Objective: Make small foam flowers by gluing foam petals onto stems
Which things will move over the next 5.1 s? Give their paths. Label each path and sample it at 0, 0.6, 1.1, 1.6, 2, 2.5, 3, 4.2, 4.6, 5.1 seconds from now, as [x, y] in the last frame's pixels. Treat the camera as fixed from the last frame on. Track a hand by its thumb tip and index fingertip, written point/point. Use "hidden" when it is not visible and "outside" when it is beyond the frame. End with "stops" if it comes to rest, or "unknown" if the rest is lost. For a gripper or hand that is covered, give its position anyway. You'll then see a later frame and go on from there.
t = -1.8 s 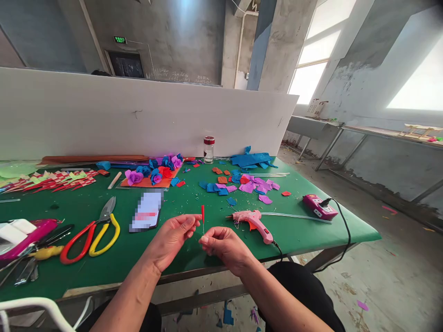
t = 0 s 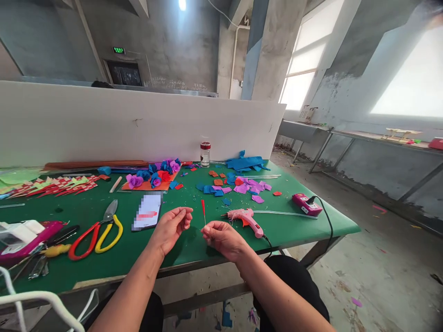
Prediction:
thin stem with rolled red foam tip: [204, 211] [228, 249] [221, 248] [221, 227] [200, 208] [200, 210] [198, 210] [248, 184] [237, 184] [221, 191]
pink hot glue gun: [246, 218] [246, 218] [246, 218] [246, 218] [247, 214] [243, 213] [251, 204] [272, 208] [284, 204] [281, 201]
left hand: [192, 211]/[193, 213] [187, 228]/[183, 227] unknown
right hand: [206, 230]/[208, 234] [232, 285]/[231, 281] [224, 276]/[224, 278] [220, 247]/[218, 252] [259, 224]/[262, 224] [254, 225]/[253, 223] [262, 223]/[265, 226] [283, 224]/[286, 228] [291, 218]/[294, 221] [288, 213]/[289, 210]

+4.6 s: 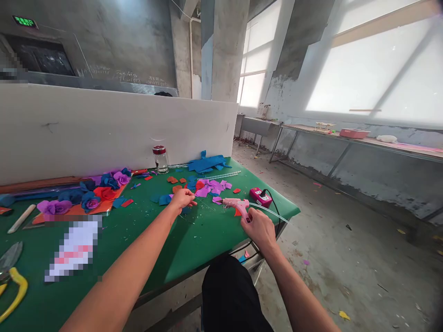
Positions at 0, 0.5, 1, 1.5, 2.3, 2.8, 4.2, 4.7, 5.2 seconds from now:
thin stem with rolled red foam tip: [193, 194] [171, 208] [169, 228] [155, 217] [163, 217] [161, 217] [155, 222] [136, 234] [126, 241]
pink hot glue gun: [239, 206] [237, 203] [237, 211] [237, 216] stops
left hand: [201, 197]/[193, 197] [174, 214]/[172, 218] [170, 235]/[170, 239] [160, 224]/[161, 227] [163, 229]/[165, 232] [163, 230]/[163, 233] [158, 234]/[160, 234] [141, 240]/[140, 242] [126, 245]/[128, 253]
right hand: [246, 219]/[248, 221] [243, 215]/[244, 211] [240, 222]/[242, 220] [181, 209]/[181, 218] [159, 223]/[161, 226] [157, 224]/[160, 225] [151, 227]/[153, 234] [155, 201]/[158, 208] [146, 182]/[149, 181]

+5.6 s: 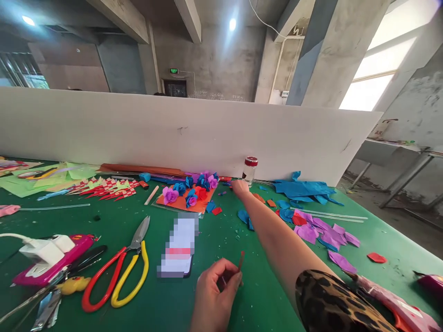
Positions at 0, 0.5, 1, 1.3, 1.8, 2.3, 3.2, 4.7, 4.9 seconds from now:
thin stem with rolled red foam tip: [241, 263] [236, 247] [283, 289] [276, 276] [271, 280] [269, 281] [269, 282] [264, 282] [264, 280]
pink hot glue gun: [401, 309] [401, 309] [401, 309] [401, 309] [401, 309] [404, 300] [440, 322] hidden [323, 323]
red foam petal: hidden [255, 241] [298, 326] [292, 311] [286, 306] [281, 303] [275, 301] [267, 305] [267, 305]
left hand: [240, 270]/[238, 283] [245, 261]/[239, 260] [307, 320]/[293, 323] [294, 294]/[283, 305] [285, 298]/[273, 304] [280, 295]/[268, 302] [269, 296]/[265, 301] [262, 296]/[259, 303] [262, 297]/[259, 303]
right hand: [230, 189]/[231, 186] [258, 238]/[258, 241] [301, 323]/[294, 324] [289, 320]/[293, 325] [319, 312]/[319, 323] [431, 328]/outside outside unknown

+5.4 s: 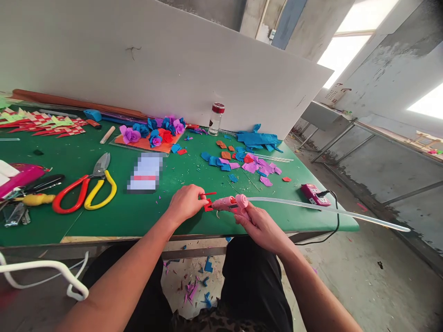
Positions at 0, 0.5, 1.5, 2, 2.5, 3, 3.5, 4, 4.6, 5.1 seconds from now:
right hand: [237, 215]/[233, 213] [236, 215]/[232, 212] [236, 215]/[231, 215] [235, 214]/[235, 216] [235, 215]/[235, 217] [237, 215]/[234, 213] [238, 213]/[235, 211] [242, 212]/[232, 203] [239, 212]/[235, 211] [238, 212]/[235, 211]

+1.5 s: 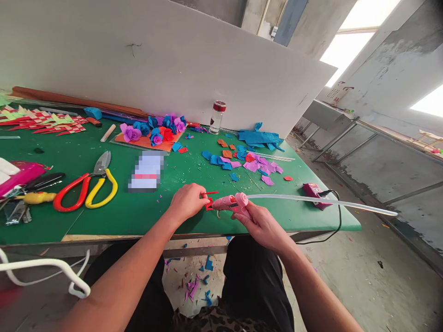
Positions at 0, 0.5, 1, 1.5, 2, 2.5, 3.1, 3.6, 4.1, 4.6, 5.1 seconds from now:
pink hot glue gun: [234, 202] [233, 202] [232, 203] [234, 202] [236, 202] [239, 200] [236, 201] [235, 200] [235, 200] [238, 200] [255, 194]
right hand: [237, 214]/[233, 214] [237, 213]/[236, 215] [237, 214]/[237, 216] [239, 214]/[235, 212] [240, 212]/[236, 210] [244, 211]/[234, 201] [240, 211]/[237, 210] [240, 211]/[236, 210] [240, 212]/[236, 210] [243, 209]/[236, 206] [261, 198]/[255, 202]

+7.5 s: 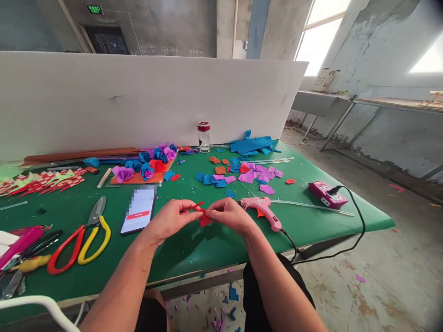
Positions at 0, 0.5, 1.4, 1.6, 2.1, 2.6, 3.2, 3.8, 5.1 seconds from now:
red foam petal: [205, 219] [212, 197] [207, 201] [207, 203] [208, 202] [209, 201] [209, 202] [206, 203] [199, 204]
left hand: [202, 213]/[199, 213] [197, 205]/[197, 206] [205, 213]/[202, 216] [207, 215]/[205, 218] [208, 215]/[206, 218] [210, 216]/[207, 217] [209, 215]/[207, 215] [208, 214]/[206, 216] [193, 211]/[198, 206]
right hand: [210, 214]/[207, 224] [217, 195]/[216, 207] [213, 199]/[212, 209] [212, 201]/[211, 211] [214, 200]/[212, 210] [214, 199]/[211, 210] [212, 199]/[209, 210] [207, 197]/[206, 202] [198, 216]/[200, 199]

